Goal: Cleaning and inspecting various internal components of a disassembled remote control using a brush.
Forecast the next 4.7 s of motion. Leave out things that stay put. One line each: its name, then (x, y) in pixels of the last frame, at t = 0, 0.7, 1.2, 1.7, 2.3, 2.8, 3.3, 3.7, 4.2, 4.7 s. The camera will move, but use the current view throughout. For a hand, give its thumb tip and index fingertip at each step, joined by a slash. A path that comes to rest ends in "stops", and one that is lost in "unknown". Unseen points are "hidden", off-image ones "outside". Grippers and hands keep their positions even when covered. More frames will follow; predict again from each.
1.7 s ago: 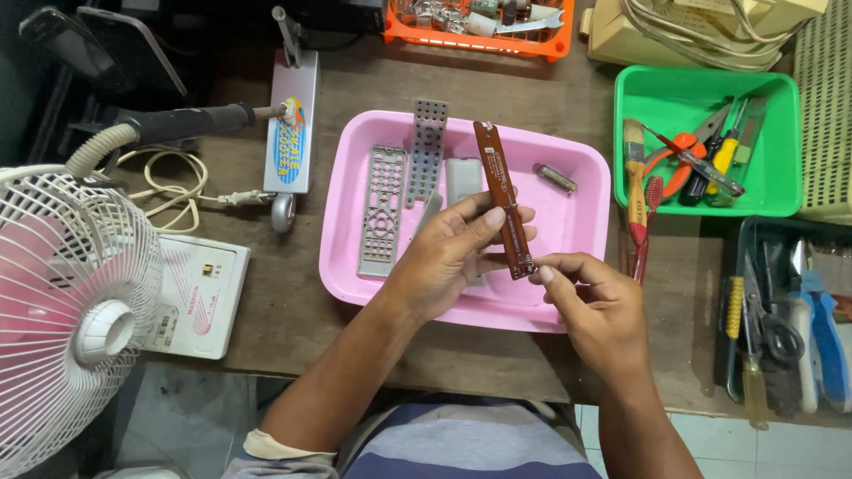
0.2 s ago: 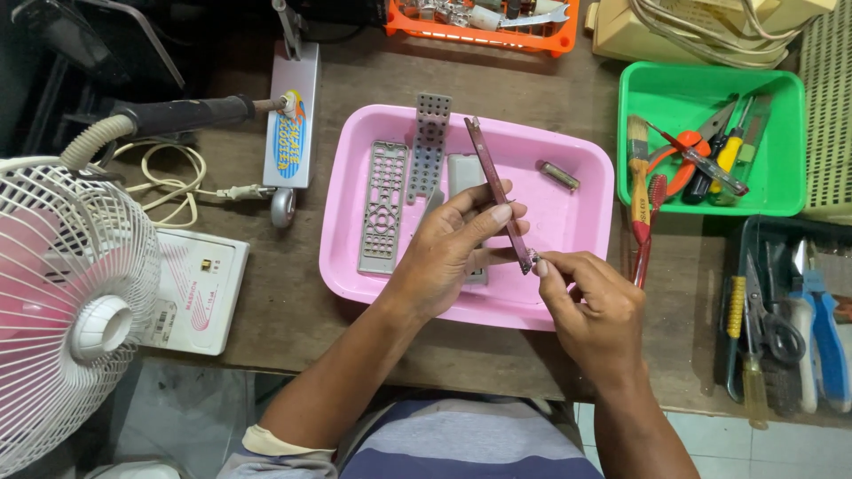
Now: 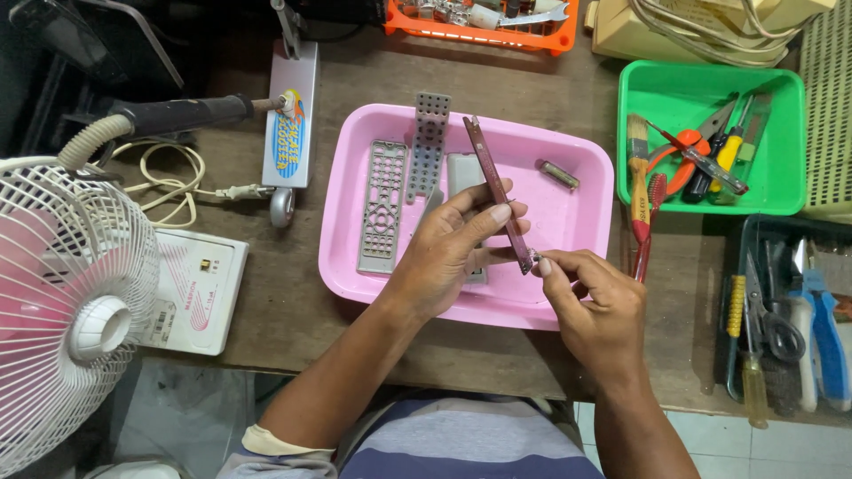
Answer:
brown and green remote circuit board: (498, 194) (498, 194) (496, 192) (502, 193) (503, 194) (498, 193) (503, 199) (496, 194) (510, 209) (528, 210)
left hand: (508, 210)/(514, 184) (509, 212)/(513, 183) (507, 215)/(513, 174) (515, 230)/(520, 174) (518, 234)/(522, 176) (510, 222)/(515, 174) (512, 220)/(520, 182) (495, 204)/(515, 187) (498, 208)/(529, 202) (511, 208)/(549, 201)
right hand: (545, 260)/(539, 261) (548, 260)/(541, 259) (533, 276)/(534, 264) (527, 275)/(535, 263) (528, 275)/(539, 268) (552, 267)/(558, 249) (548, 264)/(550, 255) (560, 263)/(559, 257) (566, 269)/(557, 266) (596, 257)/(586, 257)

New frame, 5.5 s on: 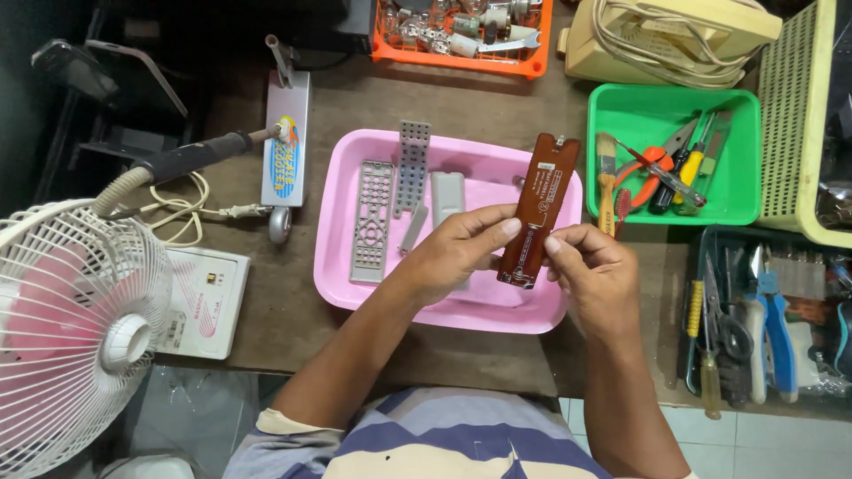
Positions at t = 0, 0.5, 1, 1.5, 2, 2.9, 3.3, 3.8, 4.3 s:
brown and green remote circuit board: (538, 210) (549, 198) (539, 198) (540, 196) (517, 207) (529, 210) (551, 203) (534, 206) (506, 209)
left hand: (522, 228)/(543, 208) (519, 286)/(512, 229) (511, 267)/(505, 230) (513, 265)/(506, 228) (466, 249)/(475, 223) (487, 257)/(508, 247) (492, 234)/(518, 224) (517, 265)/(514, 216) (492, 243)/(519, 237)
right hand: (554, 240)/(548, 240) (547, 230)/(547, 238) (536, 229)/(536, 238) (536, 231)/(535, 238) (526, 238)/(523, 242) (542, 237)/(538, 241) (554, 233)/(548, 236) (524, 247)/(525, 247) (550, 221)/(551, 241)

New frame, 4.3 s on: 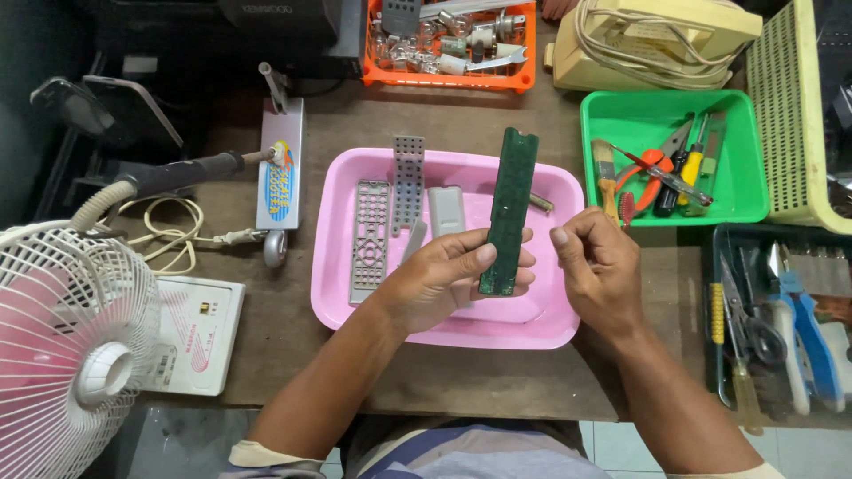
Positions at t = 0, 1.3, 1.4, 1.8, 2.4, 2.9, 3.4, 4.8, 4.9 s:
brown and green remote circuit board: (509, 212) (571, 229) (570, 229) (569, 228) (578, 228) (571, 234) (567, 236) (567, 244) (564, 243)
grey rubber remote keypad: (407, 184) (407, 184) (407, 184) (407, 184) (407, 184) (412, 186) (409, 192) (457, 246) (466, 250)
left hand: (497, 247)/(524, 241) (436, 216)/(435, 219) (405, 205)/(407, 214) (389, 188)/(374, 177) (410, 173)/(399, 157) (408, 176)/(398, 146) (397, 168)/(399, 159) (448, 158)/(497, 184) (473, 171)/(506, 192)
right hand: (556, 224)/(558, 246) (565, 246)/(573, 216) (563, 245)/(569, 217) (565, 245)/(566, 214) (588, 235)/(562, 206) (588, 237)/(555, 210) (582, 240)/(550, 211) (587, 241)/(549, 214) (576, 244)/(548, 218)

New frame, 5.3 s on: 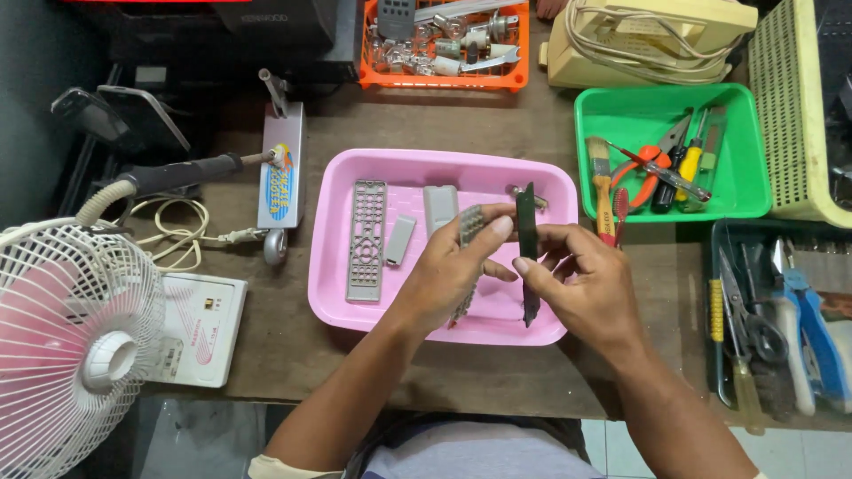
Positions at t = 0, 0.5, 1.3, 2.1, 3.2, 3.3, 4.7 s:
brown and green remote circuit board: (527, 253) (518, 259) (464, 208) (459, 215) (454, 253) (449, 258) (449, 245)
grey rubber remote keypad: (469, 253) (472, 261) (427, 249) (431, 263) (490, 290) (472, 270) (445, 247)
left hand: (509, 218)/(521, 203) (517, 250)/(529, 215) (433, 197)/(454, 162) (426, 202)/(456, 166) (430, 225)/(462, 221) (429, 228)/(466, 218) (413, 227)/(472, 214)
right hand: (518, 262)/(531, 237) (513, 271)/(523, 234) (478, 317)/(478, 274) (482, 309)/(469, 300) (547, 344)/(531, 320) (532, 327)/(515, 304) (488, 304)/(488, 286)

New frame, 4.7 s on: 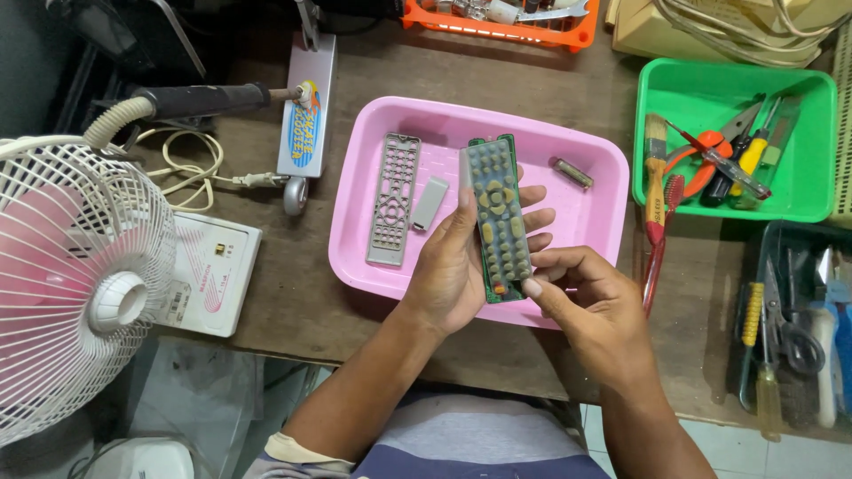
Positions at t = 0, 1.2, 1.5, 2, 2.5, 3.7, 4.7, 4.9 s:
brown and green remote circuit board: (499, 217) (500, 222) (501, 223) (504, 226) (506, 229) (508, 221) (566, 168) (564, 170)
grey rubber remote keypad: (499, 218) (500, 228) (502, 231) (505, 233) (506, 237) (507, 229) (565, 173) (563, 175)
left hand: (466, 192)/(527, 185) (514, 227)/(532, 200) (515, 227)/(533, 203) (517, 230)/(537, 206) (517, 235)/(536, 205) (507, 207)/(541, 205) (542, 225)/(552, 185) (536, 236)/(548, 198)
right hand: (529, 284)/(530, 265) (534, 276)/(537, 265) (527, 285)/(528, 271) (526, 289)/(523, 272) (526, 294)/(519, 281) (529, 280)/(520, 265) (579, 202)/(573, 201) (576, 204)/(570, 202)

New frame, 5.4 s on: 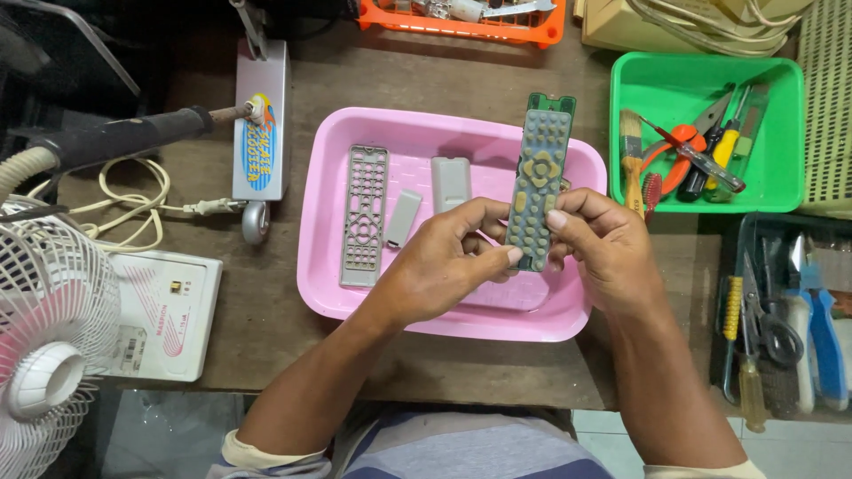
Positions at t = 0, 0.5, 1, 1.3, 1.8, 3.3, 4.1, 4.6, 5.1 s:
brown and green remote circuit board: (541, 182) (515, 204) (505, 211) (508, 215) (513, 220) (522, 232) stops
grey rubber remote keypad: (539, 188) (515, 211) (506, 218) (508, 221) (513, 227) (522, 239) stops
left hand: (513, 255)/(523, 217) (510, 222)/(520, 206) (502, 221)/(512, 217) (503, 225)/(515, 221) (506, 230)/(519, 224) (515, 241)/(527, 242) (513, 241)/(520, 246) stops
right hand: (552, 213)/(545, 211) (536, 234)/(527, 230) (534, 238)/(517, 224) (530, 242)/(516, 226) (530, 242)/(522, 236) (538, 234)/(532, 231) stops

